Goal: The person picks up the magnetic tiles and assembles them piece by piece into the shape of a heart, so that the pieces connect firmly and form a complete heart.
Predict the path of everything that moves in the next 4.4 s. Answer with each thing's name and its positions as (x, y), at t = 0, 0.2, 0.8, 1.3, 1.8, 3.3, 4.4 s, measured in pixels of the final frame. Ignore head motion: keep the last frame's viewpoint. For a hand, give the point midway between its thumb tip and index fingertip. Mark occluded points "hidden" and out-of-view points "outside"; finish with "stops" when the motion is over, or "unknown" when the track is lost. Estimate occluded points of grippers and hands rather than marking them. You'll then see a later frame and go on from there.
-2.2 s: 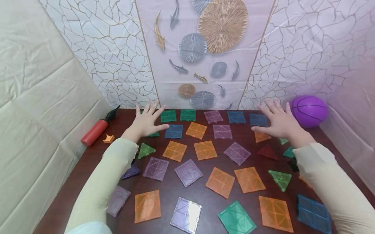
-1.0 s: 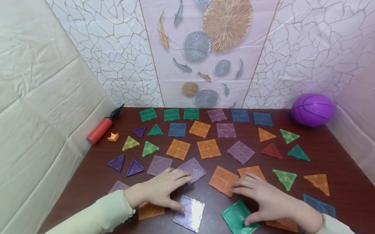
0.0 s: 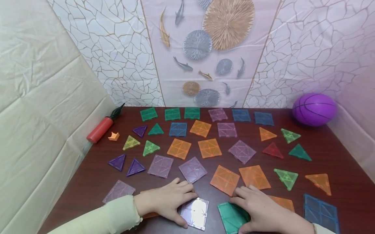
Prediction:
green square magnetic tile: (234, 218) (232, 216) (227, 213) (226, 212) (226, 213) (222, 209) (223, 204)
purple square magnetic tile: (193, 170) (193, 170) (193, 170) (193, 170) (193, 169) (197, 179) (195, 181)
left hand: (197, 210) (199, 210) (203, 209) (202, 183) (198, 173) (200, 181) (198, 197)
right hand: (233, 216) (230, 215) (226, 214) (226, 213) (225, 213) (221, 208) (226, 185)

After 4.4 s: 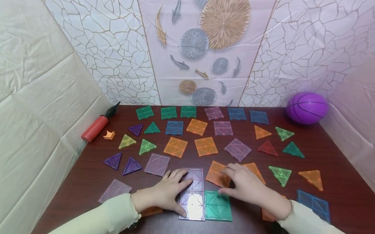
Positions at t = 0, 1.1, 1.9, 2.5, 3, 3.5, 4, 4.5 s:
purple square magnetic tile: (192, 205) (193, 202) (196, 197) hidden hidden hidden (197, 196) (197, 196)
purple square magnetic tile: (192, 179) (194, 177) (197, 173) hidden hidden hidden (198, 172) (198, 172)
orange square magnetic tile: (206, 146) (206, 146) (206, 146) (207, 147) (202, 144) (199, 151) (198, 154) (199, 155)
left hand: (194, 195) (196, 192) (199, 187) unknown
right hand: (222, 182) (221, 175) (212, 146) (209, 144) (205, 140) (203, 147) (203, 152) (203, 156)

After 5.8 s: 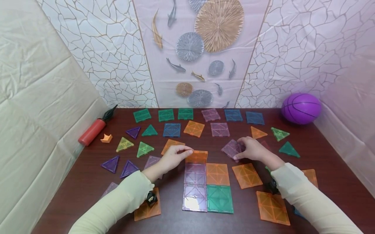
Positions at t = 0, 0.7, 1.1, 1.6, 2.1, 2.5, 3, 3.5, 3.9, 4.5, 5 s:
purple square magnetic tile: (234, 150) (230, 150) (224, 150) (217, 155) stops
orange square magnetic tile: (247, 175) (247, 175) (247, 175) (247, 175) (247, 175) (247, 175) (244, 177) (246, 176) (246, 172) (241, 168) (239, 170)
right hand: (238, 148) (235, 144) (228, 145) (221, 152) (220, 156) (230, 156) (244, 172) (244, 173) (244, 165) (247, 158) (244, 161)

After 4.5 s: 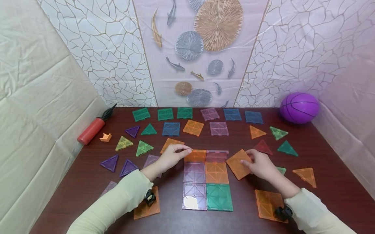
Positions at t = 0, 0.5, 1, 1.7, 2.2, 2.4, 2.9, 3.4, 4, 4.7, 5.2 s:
orange square magnetic tile: (240, 164) (238, 167) (234, 166) stops
orange square magnetic tile: (171, 144) (171, 144) (171, 144) (171, 144) (171, 144) (171, 144) (173, 148) (177, 145) (179, 149) (173, 160) (177, 166)
left hand: (195, 150) (196, 150) (196, 150) (195, 150) (183, 138) (179, 140) (178, 145) (183, 143) (180, 145) (174, 155) (179, 160)
right hand: (246, 157) (243, 160) (237, 159) (230, 158) (231, 160) stops

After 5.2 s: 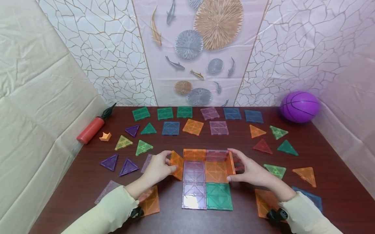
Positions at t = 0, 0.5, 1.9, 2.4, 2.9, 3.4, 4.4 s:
purple square magnetic tile: (195, 196) (195, 196) (196, 169) stops
green square magnetic tile: (219, 196) (219, 196) (218, 169) stops
purple square magnetic tile: (195, 172) (195, 172) (197, 150) stops
orange square magnetic tile: (217, 172) (217, 172) (216, 150) stops
orange square magnetic tile: (195, 155) (195, 155) (197, 135) stops
purple square magnetic tile: (217, 155) (217, 155) (217, 136) stops
orange square magnetic tile: (231, 166) (231, 166) (229, 143) stops
orange square magnetic tile: (176, 165) (181, 166) (186, 142) stops
purple square magnetic tile: (147, 163) (147, 163) (147, 163) (147, 163) (152, 165) (153, 164) (170, 160)
left hand: (179, 159) (187, 158) (191, 134) (182, 134) (167, 159) (167, 162) (174, 151)
right hand: (230, 162) (230, 162) (229, 141) stops

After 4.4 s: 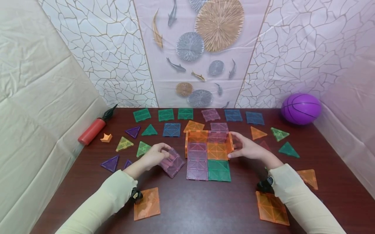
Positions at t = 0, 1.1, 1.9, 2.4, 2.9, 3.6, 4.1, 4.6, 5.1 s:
purple square magnetic tile: (171, 162) (180, 164) (185, 162) stops
orange square magnetic tile: (272, 208) (272, 208) (272, 208) (272, 208) (272, 208) (270, 204) (258, 185) (248, 171) (242, 167)
left hand: (175, 152) (184, 154) (190, 144) stops
right hand: (230, 142) (230, 142) (231, 142) (244, 153) (262, 190) (261, 199) (255, 175) (251, 160) (248, 156)

